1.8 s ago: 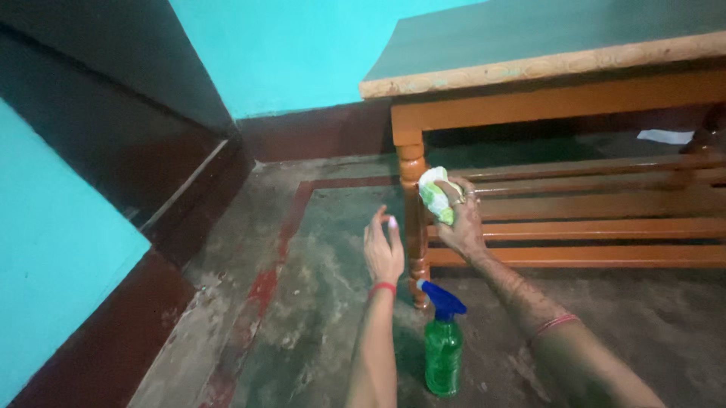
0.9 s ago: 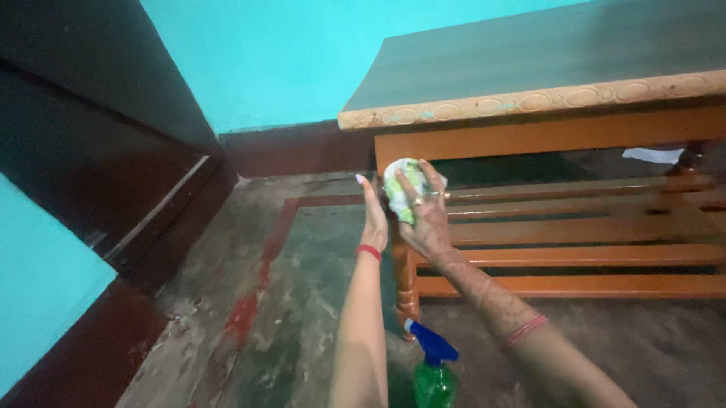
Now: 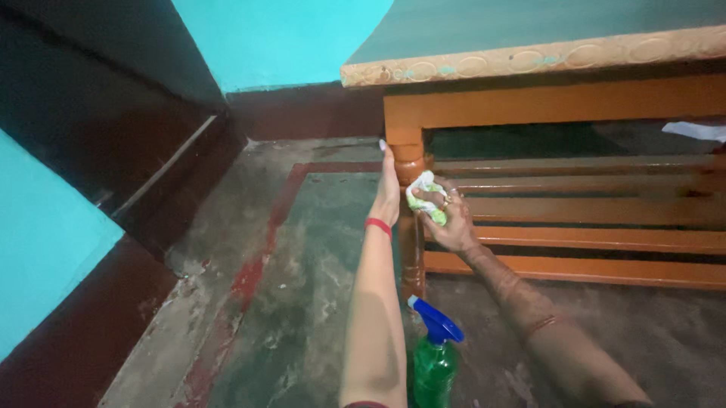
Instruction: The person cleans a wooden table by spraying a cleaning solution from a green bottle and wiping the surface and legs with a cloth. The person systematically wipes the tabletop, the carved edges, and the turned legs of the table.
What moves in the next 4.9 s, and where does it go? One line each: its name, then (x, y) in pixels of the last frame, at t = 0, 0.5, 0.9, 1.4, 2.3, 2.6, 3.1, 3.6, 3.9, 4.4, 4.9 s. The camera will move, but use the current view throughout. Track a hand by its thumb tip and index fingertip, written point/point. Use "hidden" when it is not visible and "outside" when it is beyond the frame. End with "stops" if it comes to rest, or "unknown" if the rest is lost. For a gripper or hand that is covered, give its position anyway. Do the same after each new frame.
green and white cloth: (428, 197) (427, 167) (437, 173) (449, 172) (451, 202) (437, 168) (438, 173) (440, 194) (439, 198) (421, 204) (429, 212)
left hand: (381, 148)/(406, 147) (393, 156)/(422, 164) (396, 159)/(407, 155) (393, 155)/(413, 148) (395, 153)/(409, 151) (405, 157)/(416, 155) (384, 163)/(417, 154) (390, 162)/(399, 155) (389, 159)/(413, 150) (376, 159)/(415, 158) (376, 163)/(406, 161)
right hand: (420, 215)/(418, 192) (413, 176)/(434, 145) (444, 158)/(437, 155) (442, 183)/(450, 161) (448, 202)/(446, 184) (427, 178)/(445, 150) (447, 154)/(439, 157) (451, 164)/(430, 163) (445, 183)/(438, 184) (411, 218)/(407, 196) (424, 233)/(413, 212)

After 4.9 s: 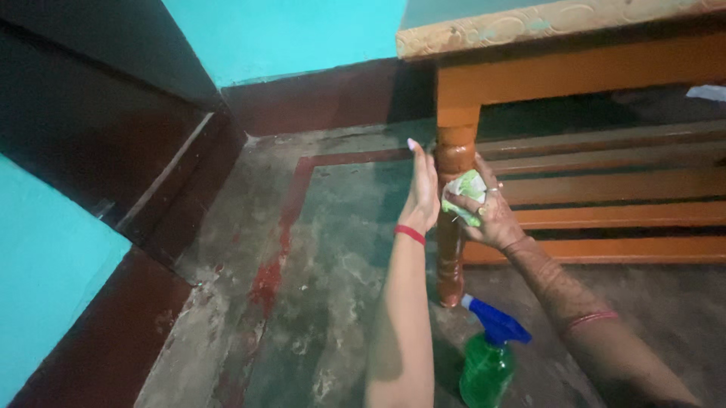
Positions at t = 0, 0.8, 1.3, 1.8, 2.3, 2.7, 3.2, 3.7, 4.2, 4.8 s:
green and white cloth: (464, 196) (475, 190) (469, 207) (468, 216) (468, 206) (468, 215) (466, 229) (509, 212) (481, 222) (475, 233)
left hand: (409, 143)/(437, 139) (452, 147)/(452, 141) (413, 171)/(438, 147) (416, 167)/(428, 164) (403, 175)/(454, 175) (416, 176)/(463, 171) (429, 179)/(449, 174) (467, 184)/(437, 180) (432, 192)/(454, 184) (436, 200)/(446, 204)
right hand: (458, 219)/(447, 195) (466, 196)/(478, 173) (479, 178)/(466, 180) (476, 186)/(461, 192) (446, 223)/(461, 190) (455, 235)/(452, 206) (461, 253)/(452, 223) (496, 230)/(503, 199) (479, 223)/(489, 198) (474, 201)/(459, 200)

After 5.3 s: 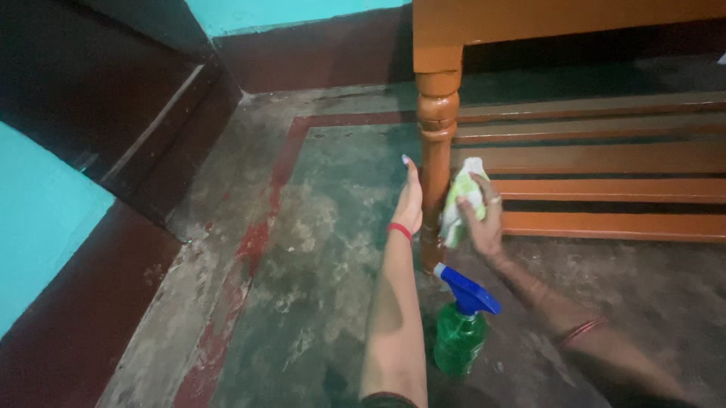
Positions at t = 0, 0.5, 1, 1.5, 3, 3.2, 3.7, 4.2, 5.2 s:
green and white cloth: (464, 198) (440, 207) (436, 230) (445, 209) (434, 230) (431, 230) (437, 232) (465, 205) (438, 248)
left hand: (405, 161)/(414, 171) (400, 163)/(432, 168) (399, 166)/(403, 174) (452, 182)/(429, 172) (445, 199)/(424, 179) (442, 200)/(424, 179) (442, 206)/(424, 189) (437, 213)/(410, 198) (437, 221)/(421, 205)
right hand: (461, 203)/(473, 180) (437, 231)/(424, 205) (449, 243)/(426, 227) (423, 228)/(452, 190) (433, 264)/(423, 233) (433, 254)/(420, 232) (443, 255)/(426, 238) (454, 229)/(458, 191) (448, 215)/(444, 209)

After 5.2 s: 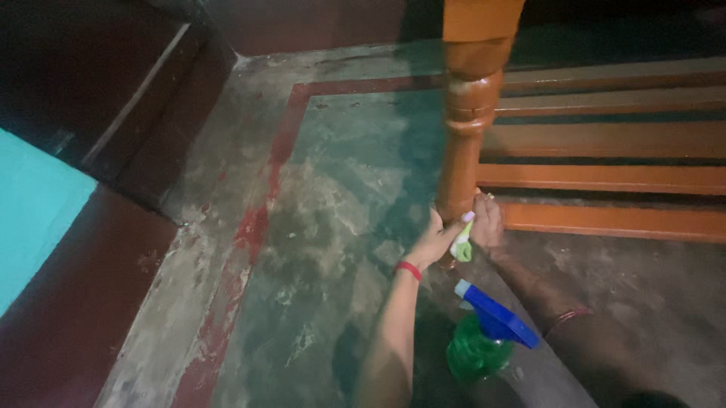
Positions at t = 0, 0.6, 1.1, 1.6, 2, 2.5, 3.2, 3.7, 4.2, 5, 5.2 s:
green and white cloth: (463, 240) (476, 232) (473, 225) (479, 230) (510, 233) (509, 237) (488, 236) (488, 233) (483, 230) (495, 237) (465, 244)
green spray bottle with blue nozzle: (482, 338) (482, 338) (482, 338) (482, 338) (470, 323) (452, 301) (351, 272) stops
left hand: (468, 216)/(446, 192) (456, 214)/(432, 204) (413, 218)/(443, 219) (444, 254)/(429, 233) (456, 347)/(448, 297) (465, 315)/(442, 267) (376, 266)/(330, 267) (398, 269)/(346, 294) (414, 216)/(426, 210) (455, 220)/(428, 200) (457, 215)/(437, 207)
right hand: (477, 202)/(471, 194) (469, 243)/(487, 225) (458, 265)/(440, 244) (474, 279)/(452, 260) (492, 269)/(473, 252) (469, 260)/(450, 248) (472, 261)/(465, 250) (471, 255)/(455, 239) (452, 259)/(448, 245) (490, 245)/(482, 226) (473, 234)/(469, 214)

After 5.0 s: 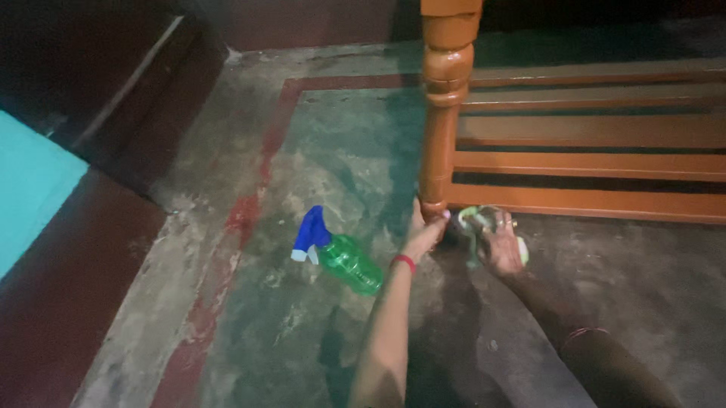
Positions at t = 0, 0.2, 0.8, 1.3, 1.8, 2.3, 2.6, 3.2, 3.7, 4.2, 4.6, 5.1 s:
green and white cloth: (483, 230) (455, 238) (462, 263) (482, 281) (420, 264) (411, 264) (416, 266) (422, 263) (435, 270) (463, 251) (459, 230) (448, 242)
left hand: (446, 214)/(419, 194) (447, 209)/(428, 202) (450, 211)/(429, 203) (451, 213)/(432, 200) (414, 242)/(408, 248) (409, 229)/(407, 216) (419, 252)/(412, 241) (416, 239)/(411, 221) (434, 256)/(428, 240) (447, 251)/(446, 243) (421, 211)/(427, 208) (415, 218)/(435, 216)
right hand: (479, 238)/(471, 220) (462, 228)/(459, 209) (466, 247)/(466, 239) (455, 266)/(448, 255) (431, 254)/(426, 237) (428, 215)/(438, 179) (429, 214)/(439, 180) (430, 213)/(439, 179) (441, 218)/(447, 194) (468, 247)/(466, 234) (461, 219)/(454, 214) (454, 225)/(444, 220)

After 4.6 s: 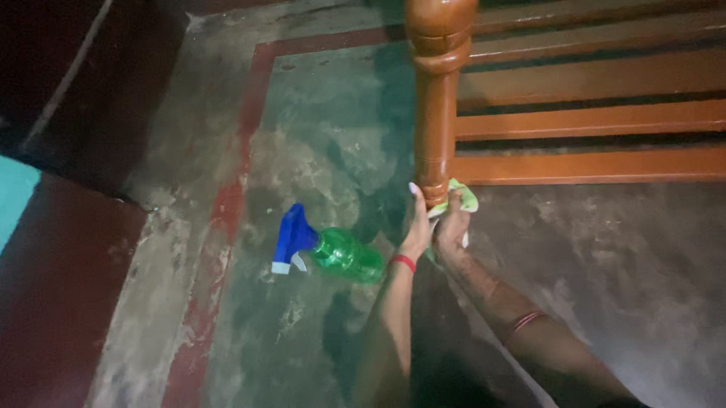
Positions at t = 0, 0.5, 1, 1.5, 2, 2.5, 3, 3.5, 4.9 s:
green and white cloth: (456, 204) (445, 216) (435, 258) (470, 217) (475, 236) (440, 234) (441, 228) (457, 221) (480, 214)
left hand: (414, 188)/(420, 183) (408, 196)/(429, 190) (396, 181)/(414, 177) (412, 186)/(423, 186) (413, 180)/(419, 175) (419, 181)/(424, 184) (420, 179)/(423, 181) (431, 203)/(423, 192) (432, 135)/(343, 82)
right hand: (457, 192)/(449, 187) (450, 198)/(439, 193) (447, 234)/(453, 222) (441, 247)/(427, 234) (469, 231)/(474, 216) (451, 214)/(443, 208) (451, 219)/(445, 217) (463, 192)/(449, 187) (491, 148)/(490, 119)

